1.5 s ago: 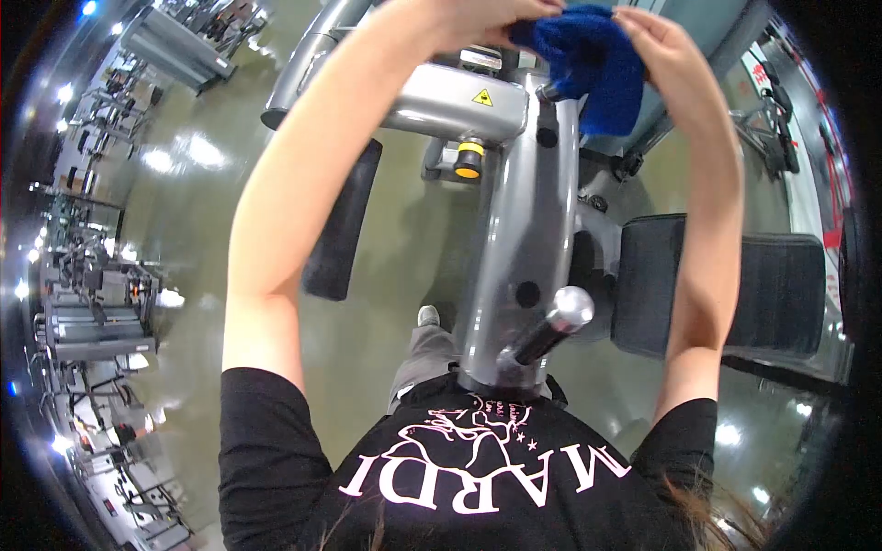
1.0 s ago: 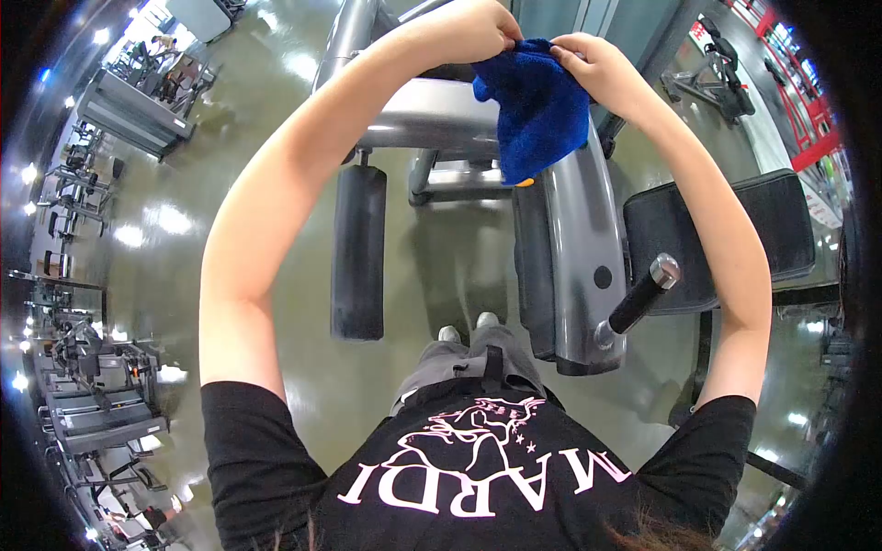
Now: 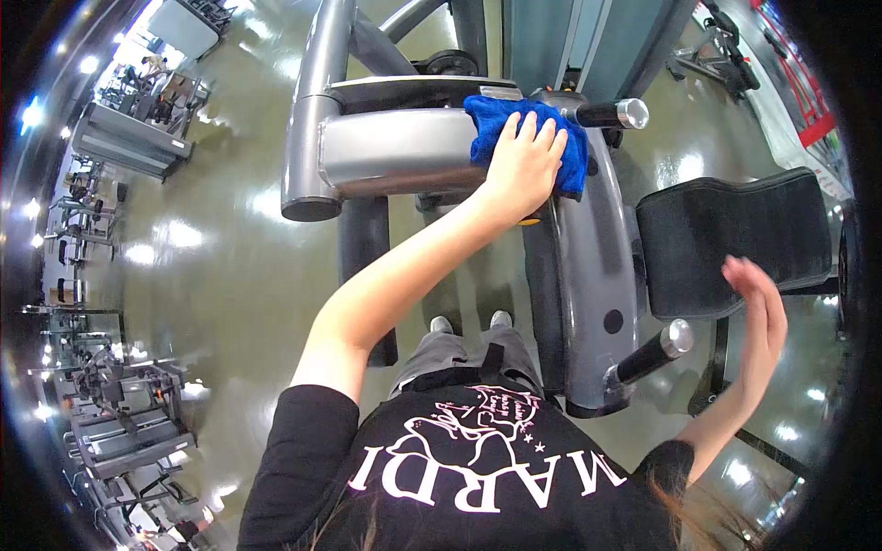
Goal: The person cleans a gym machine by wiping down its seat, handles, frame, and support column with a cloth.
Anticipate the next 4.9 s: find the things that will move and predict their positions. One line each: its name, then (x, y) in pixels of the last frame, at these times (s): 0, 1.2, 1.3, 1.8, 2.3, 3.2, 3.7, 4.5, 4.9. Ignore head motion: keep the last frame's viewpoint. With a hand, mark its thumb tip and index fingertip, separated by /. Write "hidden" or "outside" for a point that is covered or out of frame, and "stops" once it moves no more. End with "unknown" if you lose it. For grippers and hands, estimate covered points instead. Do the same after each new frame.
blue microfiber cloth: (526, 138) (437, 127) (398, 130) (364, 141) (457, 146) (295, 137) (292, 114) (289, 195) (290, 202)
left hand: (557, 160)/(562, 130) (435, 149)/(427, 114) (388, 157)/(381, 121) (360, 186)/(355, 140) (456, 191)/(467, 147) (286, 189)/(279, 150) (289, 137)/(288, 104) (300, 229)/(271, 200) (290, 240)/(274, 218)
right hand: (755, 291)/(741, 264) (443, 147)/(444, 116) (400, 154)/(400, 121) (372, 183)/(368, 139) (471, 199)/(476, 153) (299, 182)/(285, 144) (300, 130)/(295, 103) (314, 225)/(287, 204) (308, 233)/(305, 222)

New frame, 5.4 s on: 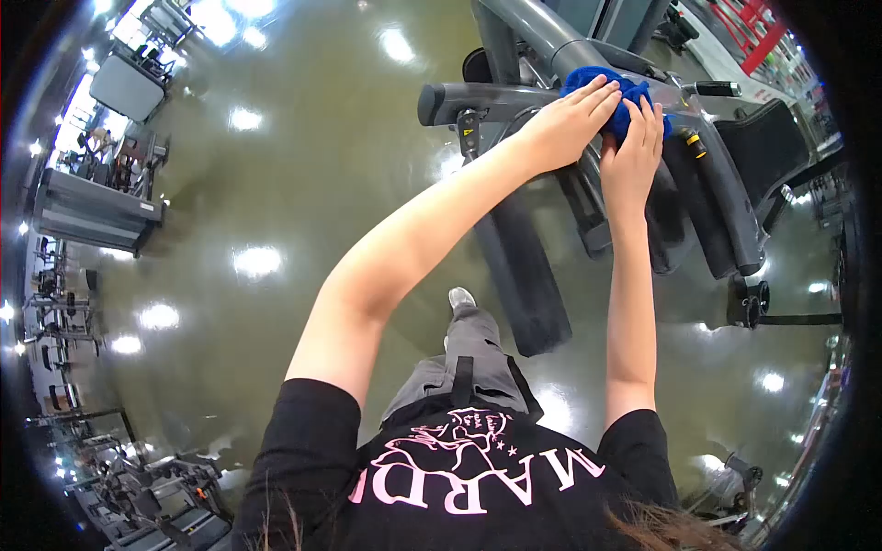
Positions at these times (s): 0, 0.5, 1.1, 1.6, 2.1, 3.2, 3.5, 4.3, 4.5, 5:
blue microfiber cloth: (616, 102) (601, 76) (561, 31) outside outside (527, 23) (494, 83) (500, 91) (505, 102) (518, 74)
left hand: (585, 129)/(618, 94) (577, 91)/(602, 64) (529, 44)/(552, 14) (486, 6)/outside outside (490, 34)/(522, 16) (482, 77)/(511, 65) (513, 59)/(519, 81) (514, 61)/(521, 72) (516, 43)/(532, 48)
right hand: (615, 133)/(630, 103) (603, 100)/(612, 73) (550, 42)/(561, 19) outside outside (513, 44)/(525, 29) (496, 101)/(512, 100) (529, 124)/(519, 107) (527, 148)/(525, 124) (548, 101)/(552, 81)

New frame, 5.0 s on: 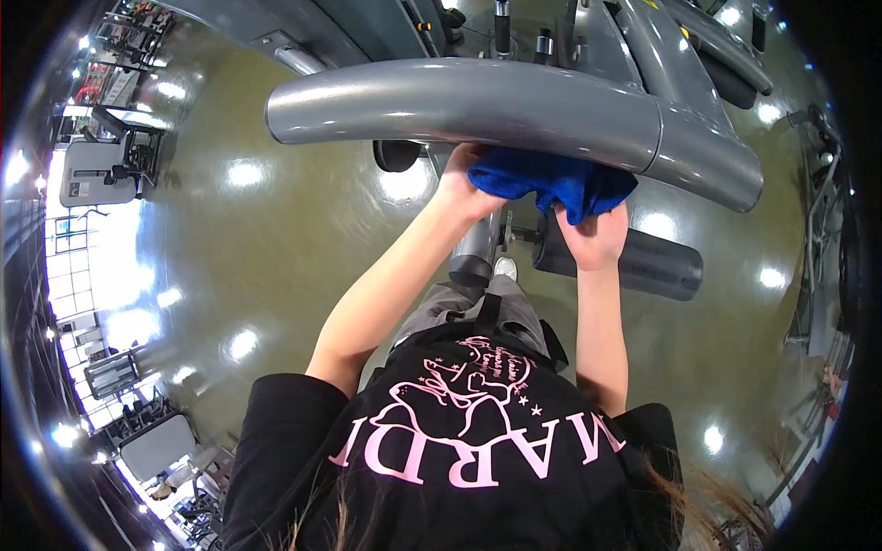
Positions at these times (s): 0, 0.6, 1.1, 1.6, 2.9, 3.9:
blue microfiber cloth: (554, 179) (463, 161) (446, 172) (425, 244) (419, 147) (382, 179)
left hand: (483, 129)/(517, 122) (404, 130)/(418, 110) (381, 162)/(400, 145) (355, 235)/(379, 227) (343, 114)/(399, 118) (336, 171)/(357, 169)
right hand: (617, 184)/(600, 155) (526, 129)/(501, 107) (500, 160)/(474, 138) (485, 218)/(453, 214) (455, 138)/(452, 127) (425, 167)/(417, 156)

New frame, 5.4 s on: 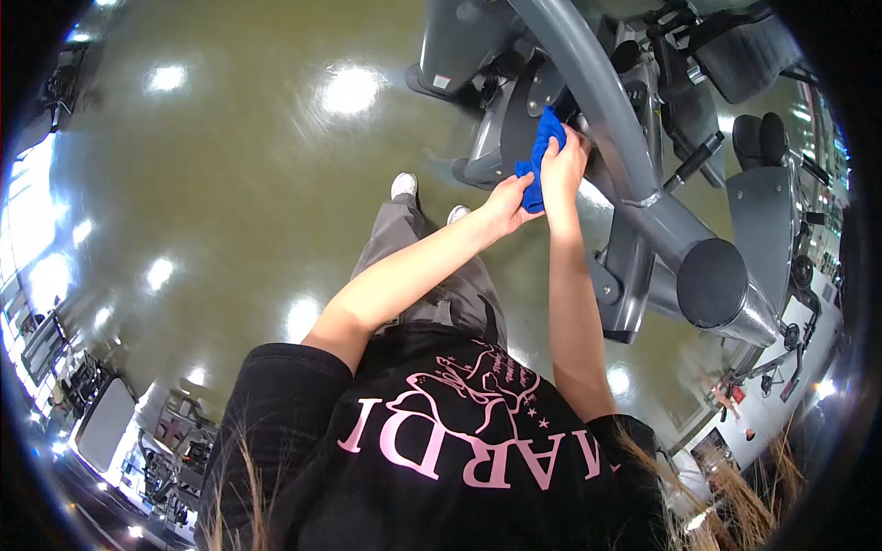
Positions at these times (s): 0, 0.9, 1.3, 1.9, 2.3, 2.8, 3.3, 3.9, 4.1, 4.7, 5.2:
blue microfiber cloth: (540, 157) (517, 189) (498, 185) (457, 164) (491, 141) (517, 122) (518, 125) (531, 146) (528, 147) (543, 132) (557, 98)
left hand: (530, 171)/(541, 174) (499, 183)/(510, 184) (477, 174)/(485, 173) (462, 173)/(459, 167) (492, 156)/(485, 150) (520, 136)/(518, 121) (507, 128)/(513, 122) (542, 177)/(549, 154) (545, 177)/(543, 144) (524, 164)/(524, 137) (558, 128)/(559, 104)
right hand: (553, 139)/(564, 124) (534, 188)/(537, 181) (516, 196)/(521, 190) (478, 175)/(469, 171) (491, 152)/(475, 140) unknown

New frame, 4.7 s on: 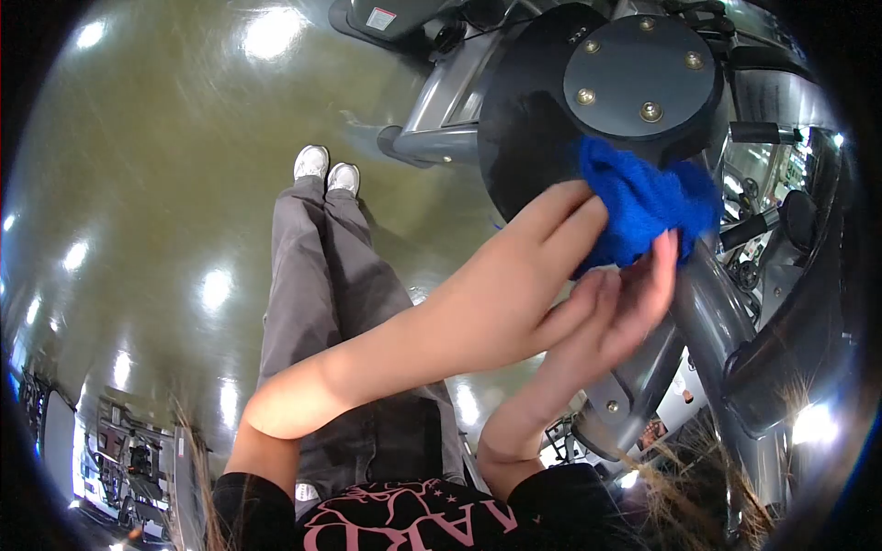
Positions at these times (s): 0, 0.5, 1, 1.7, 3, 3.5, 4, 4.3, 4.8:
blue microfiber cloth: (644, 204) (680, 127) (696, 57) (669, 65) (633, 134) (663, 68) (633, 84) (596, 121) (516, 150)
left hand: (588, 283)/(603, 207) (698, 230)/(699, 154) (699, 29)/(700, 19) (683, 158)/(682, 113) (665, 201)/(685, 132) outside (652, 73)/(653, 49) (594, 147)/(608, 114) (512, 163)/(519, 129)
right hand: (615, 266)/(674, 237) (684, 119)/(721, 106) (690, 32)/(695, 23) (681, 109)/(718, 68) (641, 262)/(690, 220) (610, 225)/(681, 190) (608, 217)/(673, 180) (608, 215)/(670, 180) (591, 188)/(649, 171)

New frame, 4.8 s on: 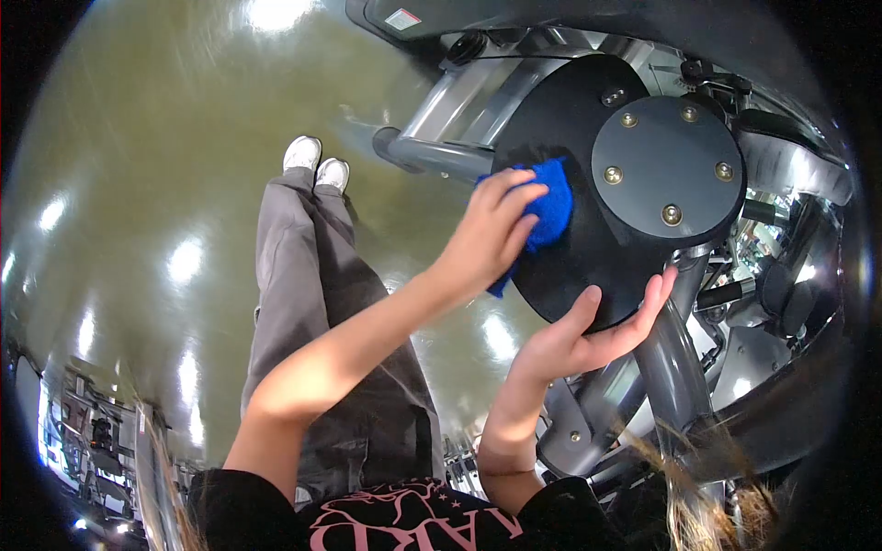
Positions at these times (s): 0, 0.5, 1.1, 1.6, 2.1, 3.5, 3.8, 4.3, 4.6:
blue microfiber cloth: (535, 209) (489, 175) (510, 302) (484, 203) (560, 220) (559, 168) (579, 132) (567, 182) (607, 246)
left hand: (528, 221)/(542, 190) (490, 146)/(493, 146) (503, 266)/(512, 271) (481, 195)/(468, 175) (577, 239)/(597, 211) (567, 180)/(587, 153) (579, 143)/(602, 121) (540, 192)/(584, 179) (587, 264)/(640, 251)
right hand: (608, 286)/(659, 276) (596, 285)/(656, 272) (599, 282)/(659, 274) (599, 283)/(657, 273) (604, 283)/(653, 273) (620, 311)/(662, 274) unknown

